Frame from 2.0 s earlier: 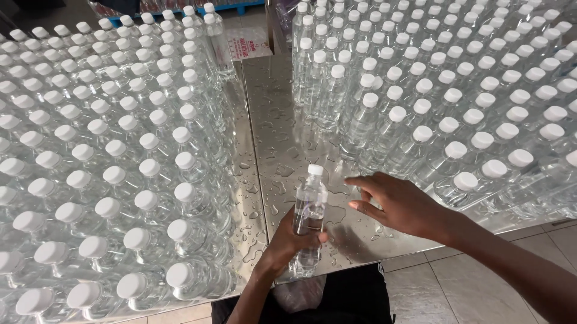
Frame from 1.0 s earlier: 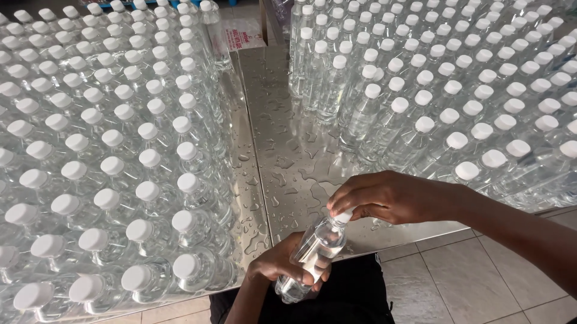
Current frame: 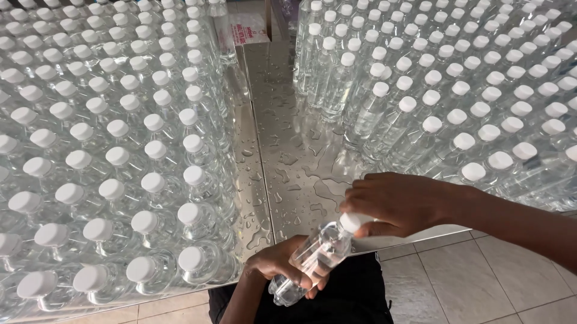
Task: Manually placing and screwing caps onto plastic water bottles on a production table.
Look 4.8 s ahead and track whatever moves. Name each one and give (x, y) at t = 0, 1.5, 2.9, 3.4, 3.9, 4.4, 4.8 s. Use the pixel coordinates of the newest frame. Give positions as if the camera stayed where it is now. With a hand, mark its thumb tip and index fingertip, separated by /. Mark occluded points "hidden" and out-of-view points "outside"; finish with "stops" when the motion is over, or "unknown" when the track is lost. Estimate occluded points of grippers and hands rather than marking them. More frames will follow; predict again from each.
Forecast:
clear water bottle with white cap: (314, 259) (315, 259) (232, 40) (223, 34) (231, 39) stops
clear water bottle with white cap: (308, 62) (308, 62) (308, 62) (308, 62) (308, 41) (297, 76) (336, 195)
right hand: (358, 236)/(348, 219) (340, 189)/(358, 214) (221, 17)/(231, 16) (210, 11)/(220, 7) (301, 14)/(312, 1) (299, 62)/(300, 51) (332, 157)/(333, 165)

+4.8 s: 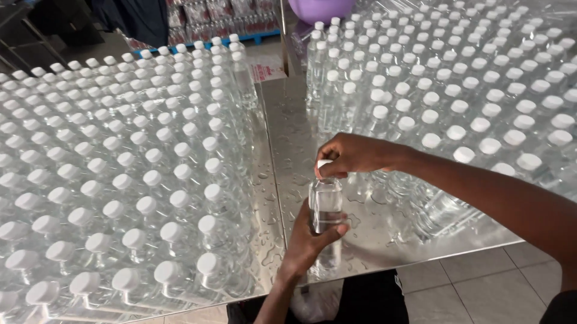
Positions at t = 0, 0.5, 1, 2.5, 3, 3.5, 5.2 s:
clear water bottle with white cap: (325, 210) (336, 232) (331, 238) (340, 264) (345, 276) (346, 269) (250, 94)
left hand: (346, 227)/(328, 192) (350, 221)/(350, 219) (344, 245)/(346, 217) unknown
right hand: (318, 175)/(321, 182) (369, 176)/(365, 158) (359, 194)/(339, 181) (361, 267)/(354, 237) (347, 244)/(374, 251) (359, 223)/(375, 234) (239, 75)/(247, 76)

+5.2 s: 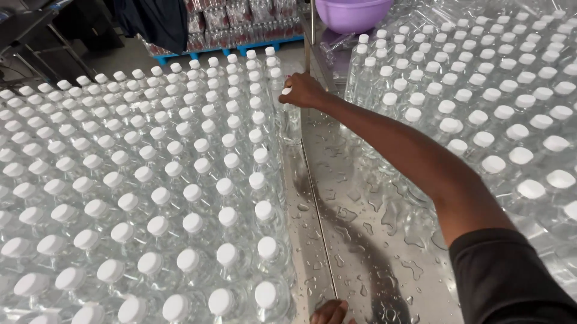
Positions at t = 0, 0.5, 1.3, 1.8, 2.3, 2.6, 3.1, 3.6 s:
clear water bottle with white cap: (290, 117) (282, 109) (290, 115) stops
clear water bottle with white cap: (380, 126) (380, 126) (383, 130) (374, 220) (411, 292) (409, 290) (408, 293) outside
right hand: (278, 96)/(287, 97) (270, 87)/(275, 80) (379, 108)/(402, 106) (389, 202)/(385, 187) (450, 234)/(440, 204) (476, 243)/(469, 220) (468, 251)/(443, 224) (467, 281)/(487, 280)

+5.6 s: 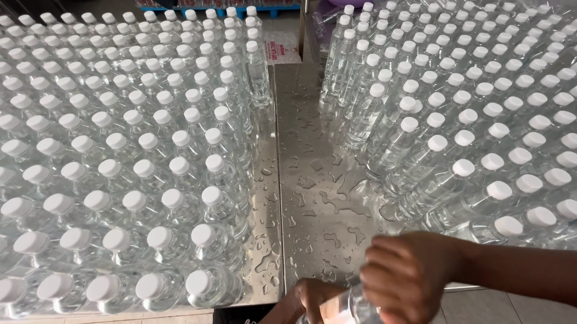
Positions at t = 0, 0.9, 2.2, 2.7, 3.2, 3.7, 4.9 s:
clear water bottle with white cap: (347, 308) (324, 210) (259, 92) (259, 96) stops
clear water bottle with white cap: (364, 121) (364, 121) (364, 121) (364, 121) (360, 128) (349, 244) (338, 253)
right hand: (372, 291)/(384, 286) (332, 183)/(334, 186) (246, 68)/(256, 62) (353, 82)/(375, 82) (356, 109)/(364, 94) (353, 216)/(350, 202) (349, 171)/(355, 173)

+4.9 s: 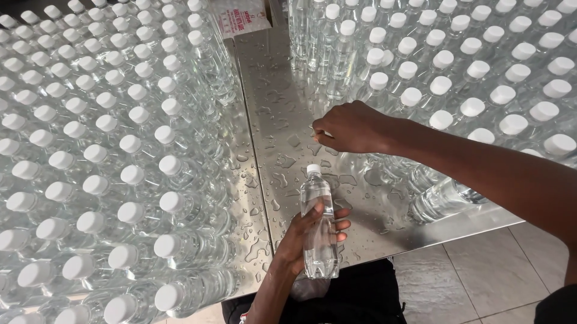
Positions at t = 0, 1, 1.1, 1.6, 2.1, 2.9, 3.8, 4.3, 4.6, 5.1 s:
clear water bottle with white cap: (319, 223) (303, 231) (303, 230) (308, 237) (311, 258) (316, 297) (273, 171) (217, 94) (218, 83) (217, 88)
left hand: (321, 206)/(334, 196) (325, 239)/(319, 207) (326, 234)/(315, 204) (327, 262)/(320, 205) (317, 294)/(333, 233) (302, 323)/(351, 291) (295, 185)/(244, 155) (284, 240)/(258, 216) (287, 239)/(266, 214) (284, 241)/(262, 217)
right hand: (319, 137)/(328, 138) (305, 176)/(342, 170) (304, 173)/(339, 170) (321, 205)/(350, 201) (340, 256)/(341, 227) (326, 300)/(331, 272) (261, 155)/(271, 145) (201, 75)/(214, 61) (201, 63)/(214, 53) (201, 50)/(207, 28)

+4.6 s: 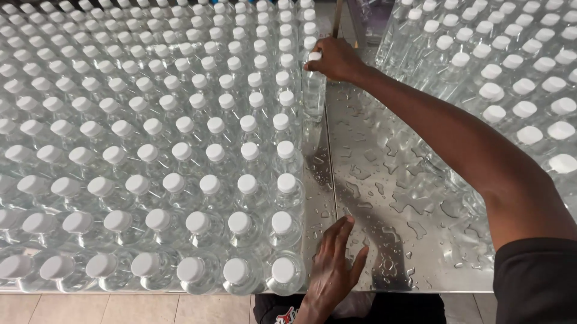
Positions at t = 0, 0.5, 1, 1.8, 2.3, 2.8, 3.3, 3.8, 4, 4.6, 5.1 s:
clear water bottle with white cap: (545, 248) (545, 248) (545, 248) (513, 265) (399, 249) (395, 244) (397, 243) (400, 249) (405, 265) (408, 260) (396, 277)
left hand: (367, 249)/(352, 220) (362, 251)/(348, 222) (360, 252)/(343, 222) (464, 296)/(450, 239) (430, 248)/(420, 235) (423, 240)/(415, 230) (429, 240)/(416, 226) (434, 283)/(417, 229) (436, 300)/(424, 242) (419, 287)/(414, 231) (419, 317)/(417, 255)
right hand: (303, 69)/(315, 62) (344, 56)/(347, 38) (429, 230)/(426, 230) (508, 262)/outside (446, 239)/(477, 197) (478, 251)/(487, 219) (464, 252)/(463, 229) (485, 247)/(478, 208) (469, 253)/(450, 222) (440, 232)/(477, 250) (456, 274)/(441, 248)

